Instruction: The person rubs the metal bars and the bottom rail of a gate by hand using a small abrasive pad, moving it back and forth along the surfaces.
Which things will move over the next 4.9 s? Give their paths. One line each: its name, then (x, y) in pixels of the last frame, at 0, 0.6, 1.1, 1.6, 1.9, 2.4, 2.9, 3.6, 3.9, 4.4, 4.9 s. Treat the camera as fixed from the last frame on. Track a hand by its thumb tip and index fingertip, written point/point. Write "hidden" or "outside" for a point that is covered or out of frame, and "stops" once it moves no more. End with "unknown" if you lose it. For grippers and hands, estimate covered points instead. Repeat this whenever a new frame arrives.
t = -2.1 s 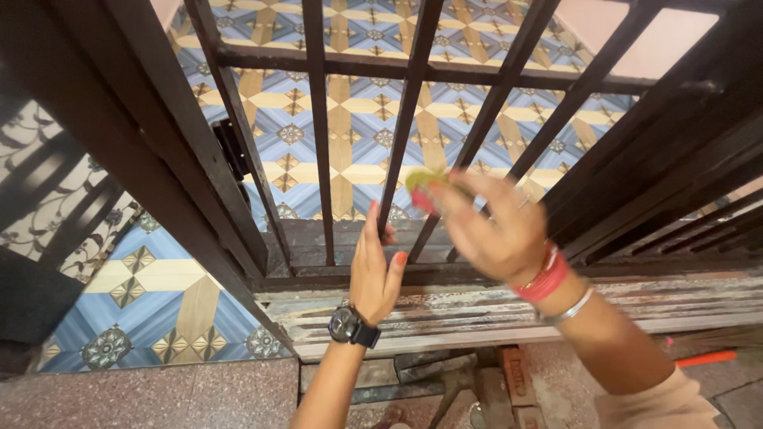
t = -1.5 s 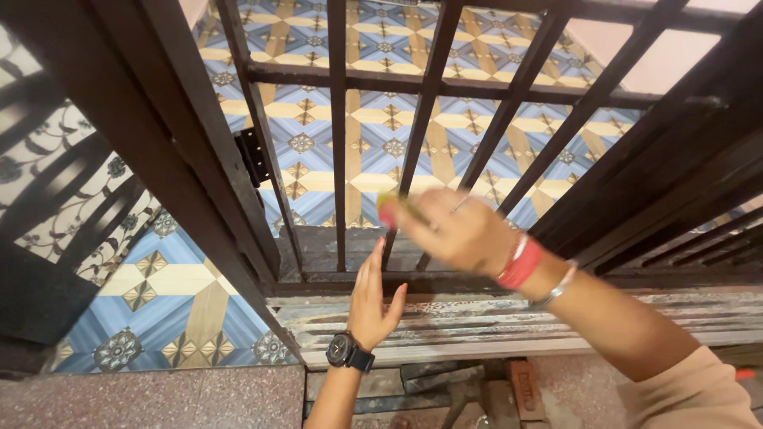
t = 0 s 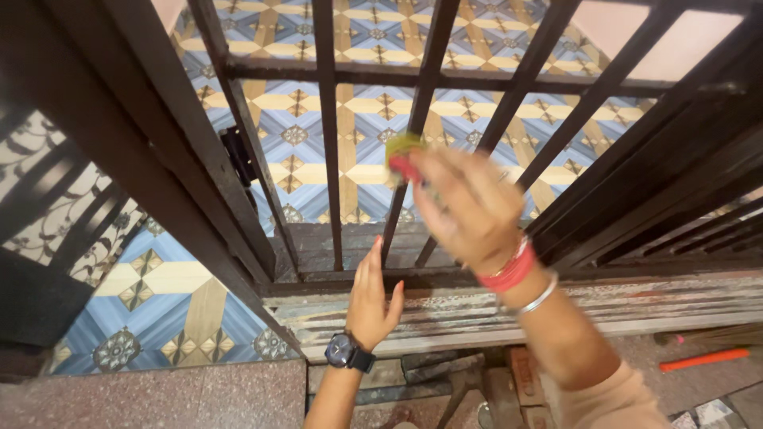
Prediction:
yellow and red abrasive pad: (404, 156) (383, 182) (379, 219) (403, 129) (378, 248) (431, 129) (386, 258) (329, 207) (321, 143) (320, 217) hidden
left hand: (398, 282)/(375, 238) (395, 275)/(374, 237) (391, 268)/(378, 233) (353, 236)/(320, 206) (356, 232)/(333, 191) (356, 224)/(345, 196) (354, 225)/(343, 197) (356, 260)/(339, 233) (353, 269)/(339, 237) (352, 278)/(330, 247) (353, 283)/(334, 254)
right hand: (421, 178)/(423, 154) (399, 200)/(388, 169) (390, 240)/(378, 211) (419, 158)/(416, 114) (387, 272)/(377, 244) (454, 144)/(457, 121) (404, 266)/(400, 255) (347, 237)/(322, 208) (351, 171)/(330, 145) (333, 249)/(318, 219) (329, 250)/(321, 222)

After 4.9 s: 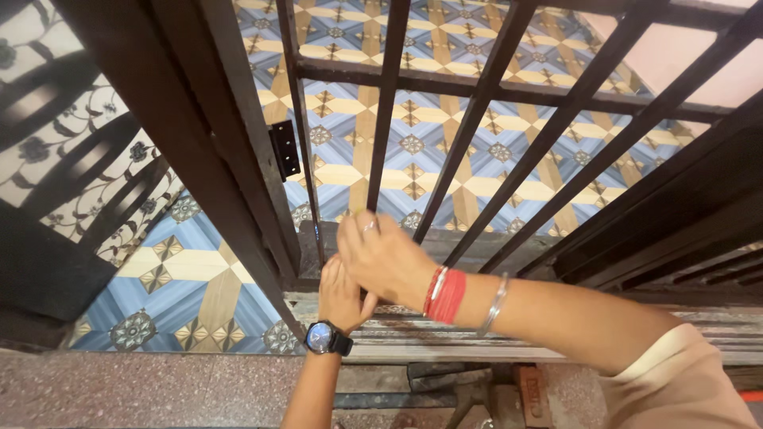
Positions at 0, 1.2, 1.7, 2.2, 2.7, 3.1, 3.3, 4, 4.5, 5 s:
yellow and red abrasive pad: hidden (378, 140) (359, 254) (363, 265) (372, 263) (445, 201) (445, 187) (444, 127) (408, 237) (521, 161)
left hand: (376, 286)/(360, 255) (378, 277)/(362, 249) (378, 281)/(363, 253) (378, 284)/(355, 240) (384, 286)/(360, 251) stops
right hand: (360, 250)/(355, 222) (392, 172)/(391, 145) (378, 276)/(364, 260) (375, 285)/(363, 271) (389, 284)/(374, 264) (455, 215)/(456, 202) (459, 204)/(455, 189) (441, 145)/(450, 120) (410, 268)/(404, 243) (519, 194)/(525, 169)

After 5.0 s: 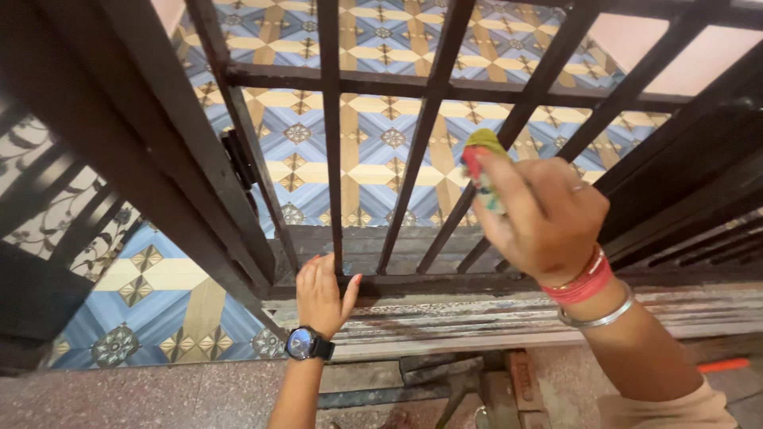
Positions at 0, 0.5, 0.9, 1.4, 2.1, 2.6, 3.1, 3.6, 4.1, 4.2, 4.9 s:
yellow and red abrasive pad: (480, 156) (429, 231) (473, 156) (439, 221) (419, 272) (543, 179) (467, 262) (571, 128) (518, 169) (569, 124) (467, 251)
right hand: (481, 190)/(485, 164) (430, 253)/(424, 230) (488, 180)/(479, 154) (463, 235)/(447, 221) (440, 283)/(418, 268) (544, 191)/(557, 173) (478, 281)/(471, 264) (560, 146)/(579, 124) (525, 191)/(522, 173) (583, 144)/(590, 123) (479, 260)/(480, 248)

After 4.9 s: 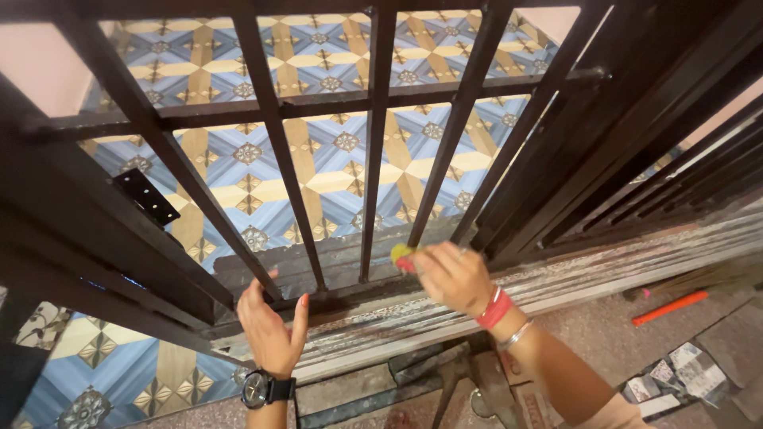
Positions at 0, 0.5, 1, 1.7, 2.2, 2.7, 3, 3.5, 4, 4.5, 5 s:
yellow and red abrasive pad: (403, 257) (390, 258) (379, 257) (388, 267) (418, 264) (421, 265) (426, 267) (424, 262) (423, 271) (449, 256) (459, 254)
left hand: (303, 297)/(264, 273) (305, 297)/(250, 265) stops
right hand: (417, 264)/(413, 253) (394, 279)/(393, 259) (383, 278)/(377, 262) (392, 289)/(385, 270) (414, 265)/(410, 254) (424, 271)/(420, 257) (425, 267)/(422, 257) (415, 267)/(415, 255) (430, 284)/(425, 268) (455, 257)/(445, 245) (465, 261)/(456, 249)

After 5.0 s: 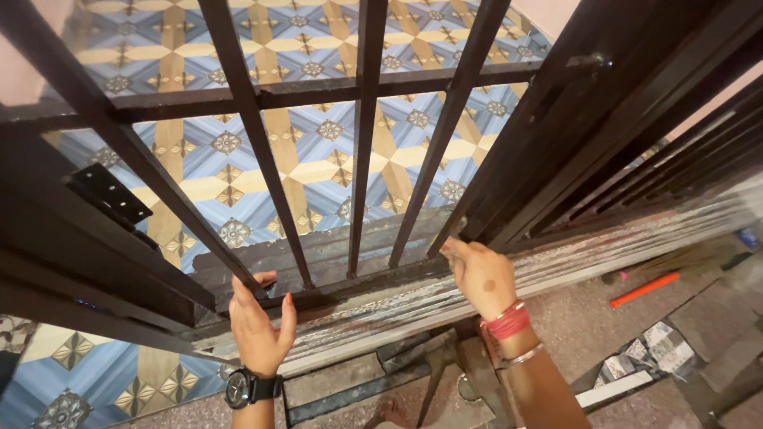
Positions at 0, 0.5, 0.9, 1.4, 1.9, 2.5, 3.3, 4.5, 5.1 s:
yellow and red abrasive pad: (448, 245) (450, 243) (432, 269) (369, 259) (364, 285) (334, 273) (332, 275) (351, 287) (368, 266)
left hand: (286, 297)/(235, 267) (286, 296)/(234, 267) (288, 297)/(236, 266) (290, 297)/(238, 268) (290, 301)/(239, 268) (289, 305)/(240, 270) (288, 306)/(241, 271) (278, 314)/(241, 270) (285, 309)/(241, 270)
right hand: (454, 253)/(445, 241) (450, 257)/(445, 242) (436, 280)/(431, 265) (367, 274)/(365, 255) (366, 304)/(355, 283) (336, 290)/(331, 270) (331, 297)/(326, 274) (363, 299)/(350, 284) (374, 301)/(364, 278)

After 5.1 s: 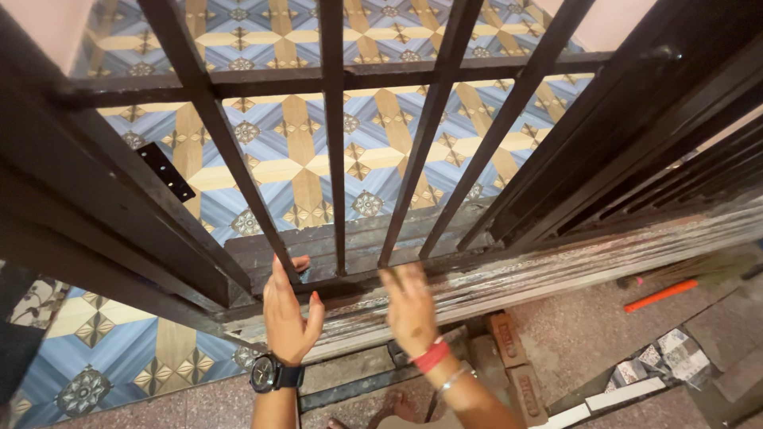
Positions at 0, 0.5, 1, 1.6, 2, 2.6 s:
yellow and red abrasive pad: (392, 257) (403, 243) (448, 234) (362, 253) (448, 238) hidden
right hand: (396, 292)/(387, 269) (413, 288)/(404, 264) (449, 275)/(444, 253) (374, 294)/(361, 273) (442, 277)/(438, 252) (324, 322)/(310, 296)

